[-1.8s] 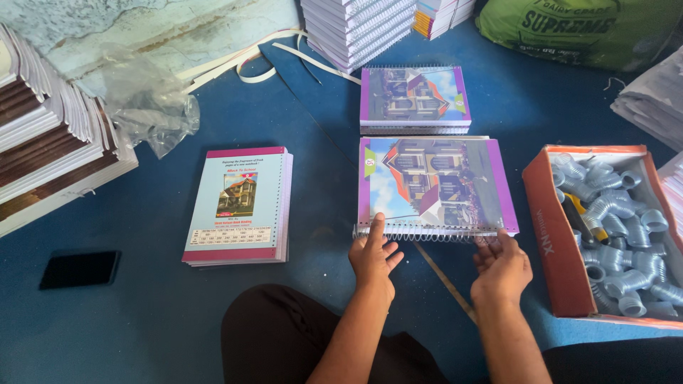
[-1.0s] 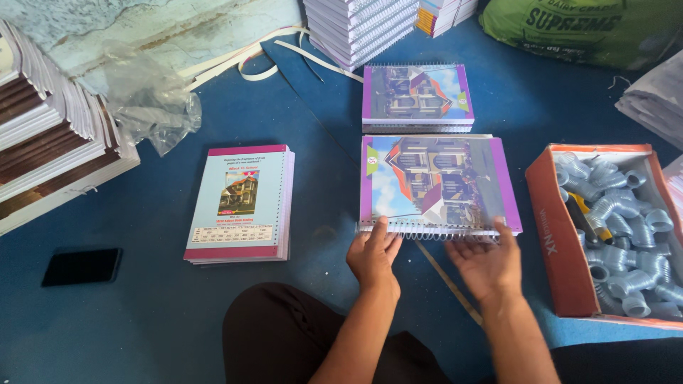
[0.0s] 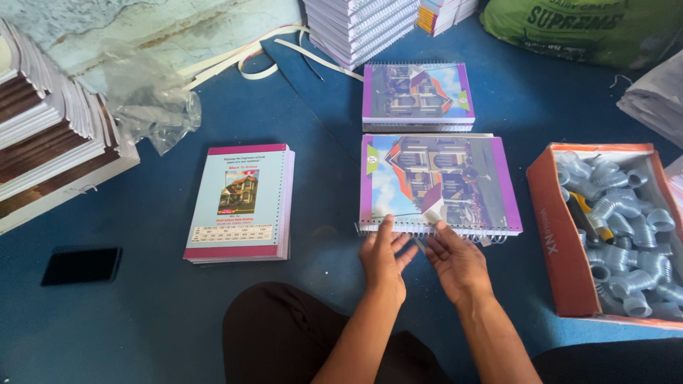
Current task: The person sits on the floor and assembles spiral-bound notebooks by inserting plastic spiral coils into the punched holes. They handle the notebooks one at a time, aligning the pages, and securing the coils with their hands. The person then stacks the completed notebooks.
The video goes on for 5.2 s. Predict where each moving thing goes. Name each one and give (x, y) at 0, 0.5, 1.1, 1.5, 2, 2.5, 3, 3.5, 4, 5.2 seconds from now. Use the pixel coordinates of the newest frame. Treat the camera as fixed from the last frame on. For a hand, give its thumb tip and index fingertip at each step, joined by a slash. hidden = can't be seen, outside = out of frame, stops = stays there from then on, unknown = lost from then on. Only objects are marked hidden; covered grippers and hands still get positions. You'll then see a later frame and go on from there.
left hand: (389, 219)/(393, 223) (380, 211)/(380, 229) (377, 217)/(378, 218) (381, 211)/(380, 225) (386, 217)/(385, 227) (390, 221)/(390, 220) (393, 220)/(390, 216) (387, 219)/(390, 225) (391, 216)/(389, 226) (386, 217)/(386, 229)
right hand: (443, 224)/(440, 227) (484, 224)/(470, 219) (508, 223)/(484, 231) (509, 233)/(490, 224) (493, 226)/(479, 221) (489, 219)/(475, 225) (453, 220)/(447, 227) (437, 229)/(438, 223) (454, 226)/(450, 220) (483, 225)/(472, 224)

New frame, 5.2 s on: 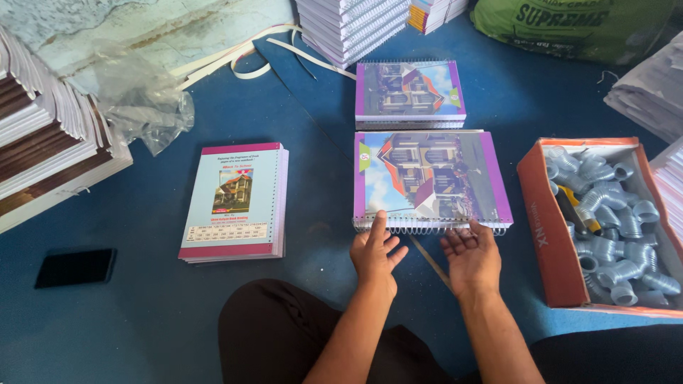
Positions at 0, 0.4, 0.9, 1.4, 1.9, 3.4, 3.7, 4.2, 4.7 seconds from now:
left hand: (382, 214)/(382, 226) (373, 213)/(377, 224) (372, 212)/(379, 223) (372, 212)/(379, 222) (366, 213)/(371, 225) (378, 217)/(380, 215) (373, 214)/(379, 220) (405, 224)/(400, 214) (413, 225)/(403, 217)
right hand: (478, 220)/(467, 220) (488, 218)/(478, 222) (507, 228)/(502, 231) (507, 218)/(492, 216) (496, 221)/(481, 217) (450, 217)/(449, 224) (460, 219)/(454, 217) (456, 213)/(453, 221) (479, 217)/(468, 222)

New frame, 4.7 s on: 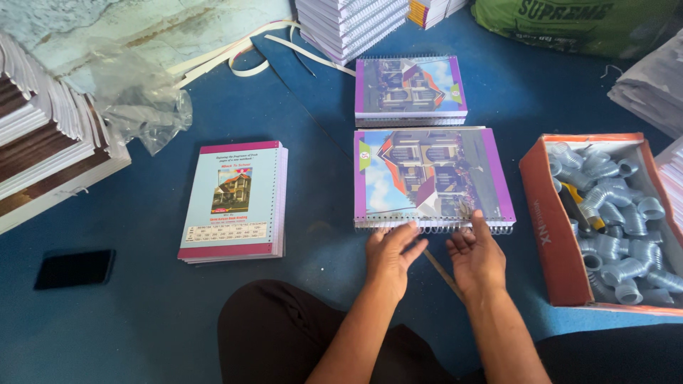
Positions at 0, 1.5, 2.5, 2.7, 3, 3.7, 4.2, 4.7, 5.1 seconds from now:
left hand: (412, 224)/(403, 216) (383, 217)/(381, 213) (367, 209)/(369, 221) (366, 209)/(375, 217) (373, 213)/(381, 218) (365, 210)/(376, 217) (402, 216)/(400, 222) (409, 220)/(406, 216) (404, 218)/(405, 217)
right hand: (479, 215)/(468, 220) (513, 224)/(506, 224) (495, 219)/(482, 211) (482, 218)/(475, 216) (485, 208)/(471, 215) (461, 218)/(452, 217) (463, 216)/(451, 224) (506, 217)/(484, 220) (509, 214)/(490, 220)

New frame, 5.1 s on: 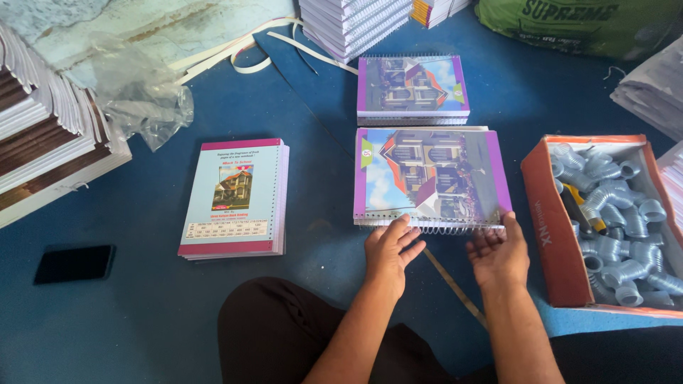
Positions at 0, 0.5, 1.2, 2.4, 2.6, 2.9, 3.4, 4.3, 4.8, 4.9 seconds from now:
purple notebook with house cover: (432, 176) (431, 177) (434, 176) (435, 175) (440, 169) (442, 165) (479, 192) (439, 222) stops
clear plastic spiral coil: (431, 225) (431, 226) (433, 226) (435, 219) (440, 203) (448, 191) (500, 153) (445, 197) (443, 192) (443, 190)
left hand: (406, 218)/(407, 217) (398, 212)/(401, 223) (417, 222)/(413, 218) (358, 212)/(347, 198) (368, 210)/(362, 182) (380, 200)/(364, 178) (403, 165)/(388, 145) (383, 223)/(355, 195) (381, 214)/(365, 191) (380, 214)/(364, 189)
right hand: (511, 215)/(493, 220) (493, 221)/(485, 221) (483, 213)/(470, 220) (510, 209)/(529, 198) (527, 194)/(519, 176) (522, 198)/(528, 175) (583, 179)/(591, 159) (497, 218)/(504, 198) (513, 208)/(510, 185) (514, 207)/(515, 181)

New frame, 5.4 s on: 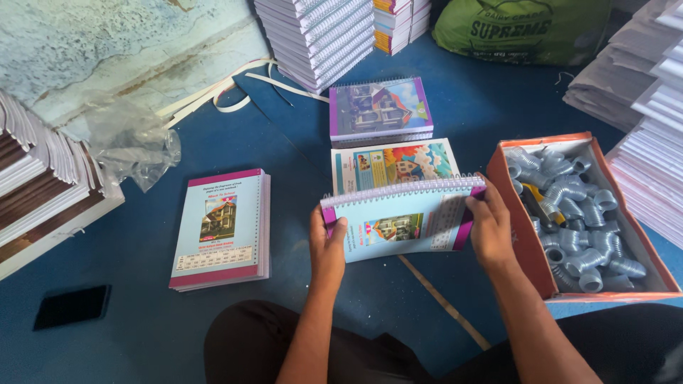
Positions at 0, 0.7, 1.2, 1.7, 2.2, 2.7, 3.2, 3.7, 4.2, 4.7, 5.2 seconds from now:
left hand: (345, 219)/(331, 196) (353, 221)/(336, 193) (348, 208)/(332, 179) (483, 200)/(492, 161) (482, 192)/(480, 170) (480, 195)/(481, 182) (483, 196)/(485, 178) (478, 196)/(480, 181) (479, 193)/(479, 186) (482, 192)/(486, 186) (480, 190)/(481, 178)
right hand: (472, 200)/(473, 175) (473, 207)/(481, 178) (474, 205)/(473, 189) (488, 201)/(478, 184) (496, 196)/(489, 183) (498, 193)/(489, 192) (498, 192)/(488, 193) (491, 192)/(486, 197) (491, 186)/(485, 190) (499, 185)/(489, 182) (494, 183)/(489, 184)

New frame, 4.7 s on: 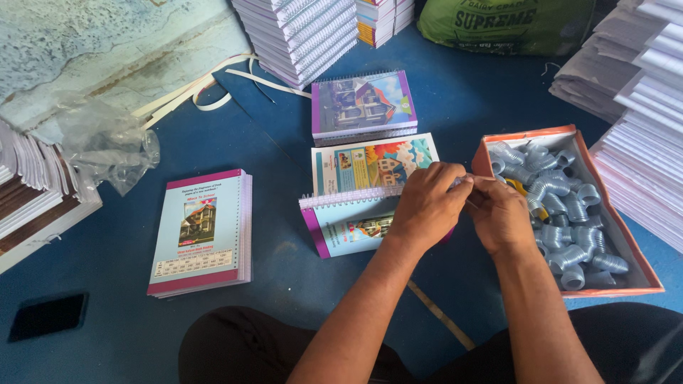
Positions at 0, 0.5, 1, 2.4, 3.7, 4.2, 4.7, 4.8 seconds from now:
purple notebook with house cover: (381, 219) (381, 219) (383, 219) (360, 224) (331, 221) (364, 227) stops
clear plastic spiral coil: (383, 192) (383, 190) (385, 192) (353, 208) (340, 182) (361, 211) (362, 203) (362, 203)
left hand: (464, 188)/(467, 182) (462, 186)/(463, 174) (462, 193)/(461, 176) (327, 180)/(324, 204) (346, 206)/(345, 168) (369, 226)/(377, 196) (388, 218)/(381, 193) (390, 218)/(385, 191)
right hand: (483, 180)/(473, 177) (477, 179)/(472, 179) (473, 180)/(470, 182) (392, 234)/(392, 214) (401, 219)/(438, 158) (426, 221)/(417, 204) stops

